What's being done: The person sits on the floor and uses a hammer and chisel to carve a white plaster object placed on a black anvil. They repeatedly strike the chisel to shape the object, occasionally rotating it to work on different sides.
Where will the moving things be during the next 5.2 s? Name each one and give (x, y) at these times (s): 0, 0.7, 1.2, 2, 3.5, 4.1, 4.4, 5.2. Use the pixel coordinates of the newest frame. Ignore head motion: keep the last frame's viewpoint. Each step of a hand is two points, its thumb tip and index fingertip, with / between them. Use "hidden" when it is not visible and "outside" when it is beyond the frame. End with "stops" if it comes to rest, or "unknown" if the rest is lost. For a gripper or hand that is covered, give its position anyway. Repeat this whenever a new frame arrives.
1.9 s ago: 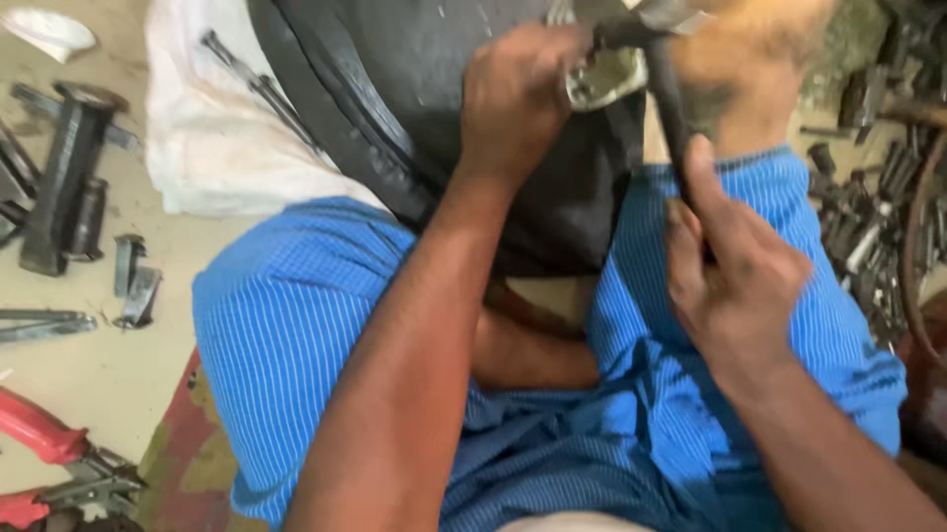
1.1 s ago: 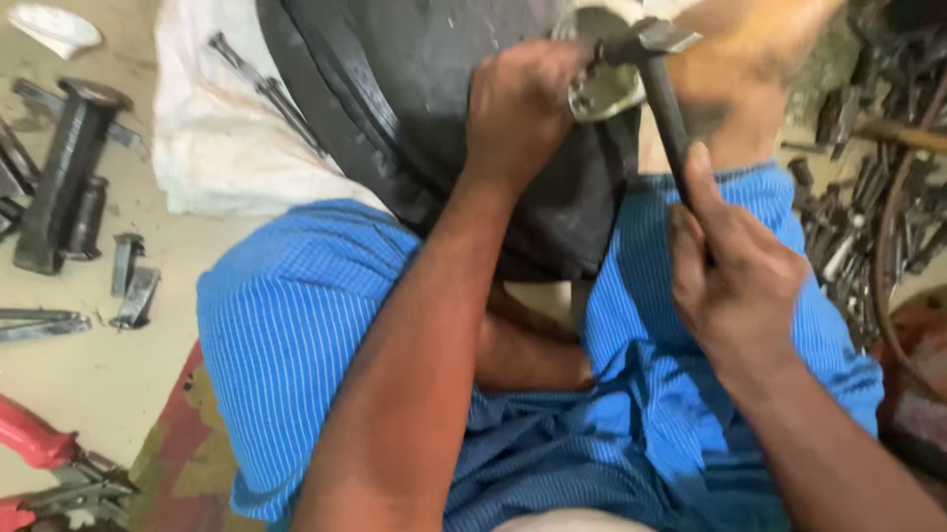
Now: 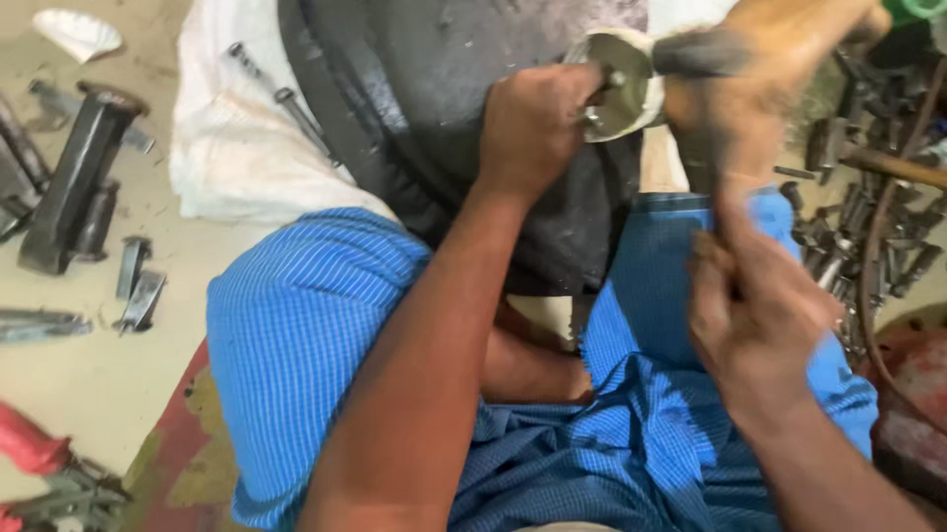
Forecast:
dark-handled metal hammer: (707, 133) (667, 119) (660, 119) (686, 130) (691, 142) (663, 152) stops
small steel chisel: (602, 77) (592, 67) (589, 65) (598, 72) (596, 75) (588, 89) stops
left hand: (589, 69)/(591, 68) (592, 67)/(599, 68) (589, 72)/(601, 70) (599, 67)/(595, 63) (576, 89)/(586, 75) (572, 80)/(591, 72) (566, 80)/(587, 69) (565, 86)/(575, 72)
right hand: (709, 216)/(730, 173) (694, 234)/(703, 175) (689, 246)/(699, 183) (714, 233)/(739, 176) (678, 257)/(660, 219) (688, 243)/(705, 181) (681, 251)/(700, 201) (681, 247)/(697, 196)

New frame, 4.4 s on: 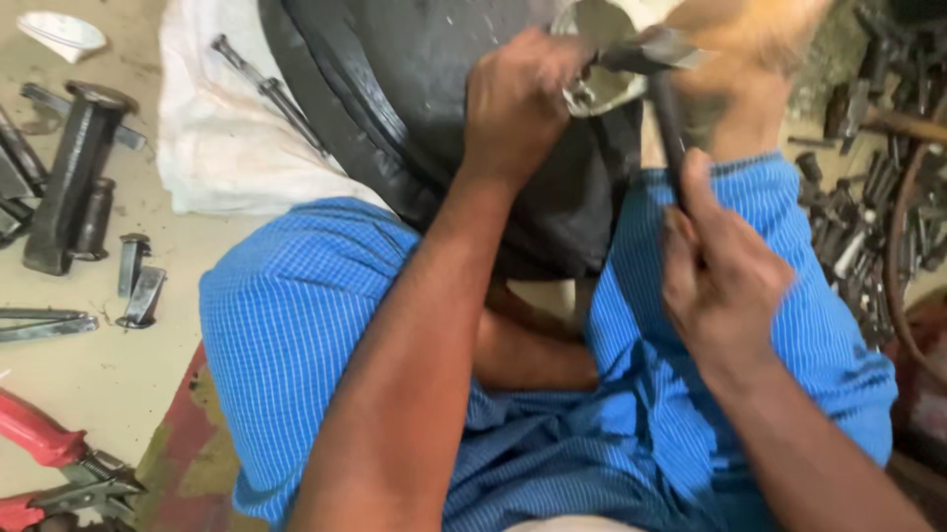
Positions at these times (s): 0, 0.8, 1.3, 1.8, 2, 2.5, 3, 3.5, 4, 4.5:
dark-handled metal hammer: (667, 121) (669, 118) (662, 104) (656, 95) (806, 103) (841, 109) (765, 112) (734, 118) (713, 111) (768, 149)
small steel chisel: (589, 61) (587, 61) (590, 48) (591, 37) (619, 18) (622, 36) (615, 49) (614, 55) (604, 60) (571, 45)
right hand: (685, 218)/(703, 165) (685, 215)/(700, 159) (685, 221)/(696, 162) (680, 202)/(696, 149) (737, 231)/(790, 158) (756, 228)/(828, 158) (742, 208)/(765, 139) (702, 188)/(721, 129) (693, 191)/(710, 126) (733, 246)/(793, 193)

